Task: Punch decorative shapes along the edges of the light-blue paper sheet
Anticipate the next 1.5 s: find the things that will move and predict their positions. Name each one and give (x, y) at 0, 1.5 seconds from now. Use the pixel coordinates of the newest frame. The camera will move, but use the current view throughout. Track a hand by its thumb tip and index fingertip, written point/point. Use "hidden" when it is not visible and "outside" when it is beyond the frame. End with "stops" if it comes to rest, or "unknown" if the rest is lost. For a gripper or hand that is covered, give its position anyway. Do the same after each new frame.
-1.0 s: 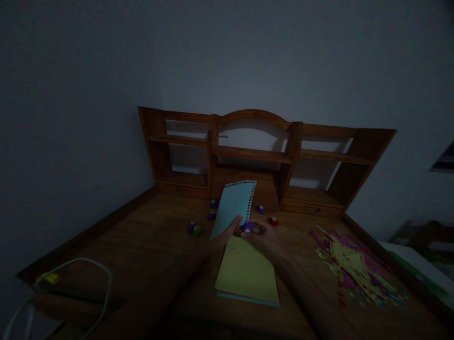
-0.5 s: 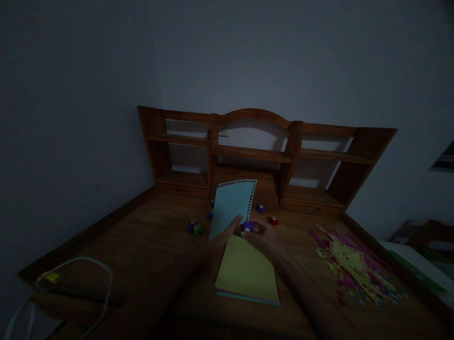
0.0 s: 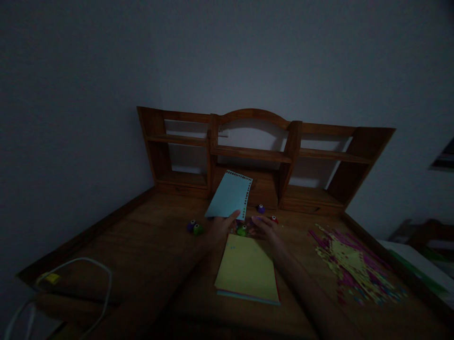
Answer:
light-blue paper sheet: (230, 196) (243, 203)
purple craft punch: (253, 222) (264, 222)
right hand: (254, 218)/(251, 220) (263, 213)/(262, 222)

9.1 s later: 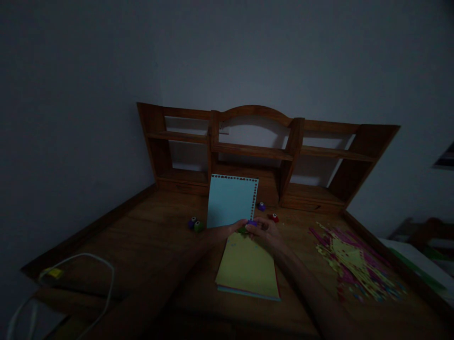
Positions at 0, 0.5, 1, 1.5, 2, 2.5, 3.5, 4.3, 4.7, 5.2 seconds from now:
light-blue paper sheet: hidden hidden (230, 201) (229, 218) (234, 215) (240, 215) (226, 205) (227, 207) stops
purple craft punch: (253, 224) (253, 224) (252, 224) (251, 224) (245, 225) (248, 223) (256, 218) (267, 217) (268, 218) (270, 217)
right hand: (247, 227)/(247, 229) (248, 228)/(248, 227) (247, 226)/(248, 229) (247, 228)/(248, 228) (244, 229)/(242, 227) (246, 225)/(246, 224) (259, 213)/(253, 220) (268, 210)/(261, 220) (270, 209)/(264, 222) (274, 206)/(267, 222)

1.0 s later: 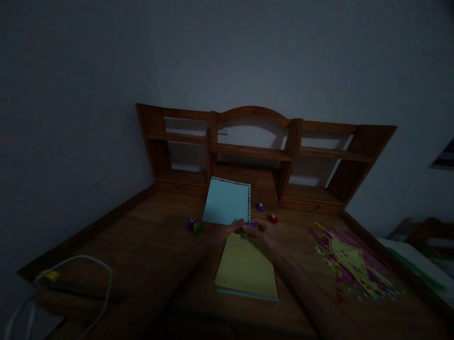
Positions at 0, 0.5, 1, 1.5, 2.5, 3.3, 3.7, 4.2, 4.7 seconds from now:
light-blue paper sheet: (228, 202) (228, 218) (233, 215) (239, 216) (225, 206) (226, 208) stops
purple craft punch: (250, 225) (250, 225) (244, 225) (247, 224) (255, 218) (265, 217) (267, 219) (269, 218) (263, 213)
left hand: (244, 222)/(245, 230) (258, 234)/(257, 230) (255, 227)/(255, 224) (257, 232)/(259, 216) (234, 203)/(244, 202) (238, 207)/(247, 208) (238, 210)/(248, 213) stops
right hand: (246, 227)/(247, 229) (246, 229)/(247, 229) (243, 230)/(241, 228) (245, 226)/(245, 225) (258, 213)/(252, 220) (267, 210)/(260, 220) (268, 209)/(263, 223) (273, 207)/(266, 222) (266, 208)/(261, 215)

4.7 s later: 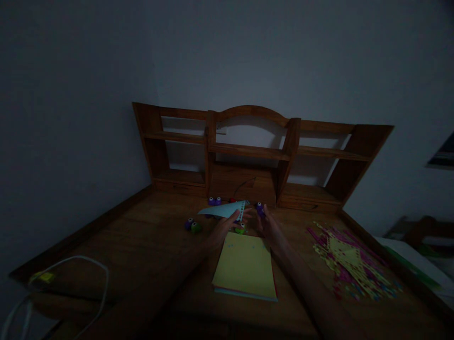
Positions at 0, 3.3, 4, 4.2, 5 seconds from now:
light-blue paper sheet: (226, 210) (248, 189) (270, 206) (281, 206) (286, 208)
purple craft punch: (261, 212) hidden hidden (249, 211) (249, 211)
left hand: (238, 210)/(248, 213) (251, 223)/(255, 213) (255, 228)/(255, 235) (252, 216)/(253, 224) (271, 232)/(271, 231)
right hand: (264, 207)/(259, 214) (308, 246)/(310, 221) (276, 226)/(273, 236) (285, 226)/(282, 240) (292, 231)/(288, 243)

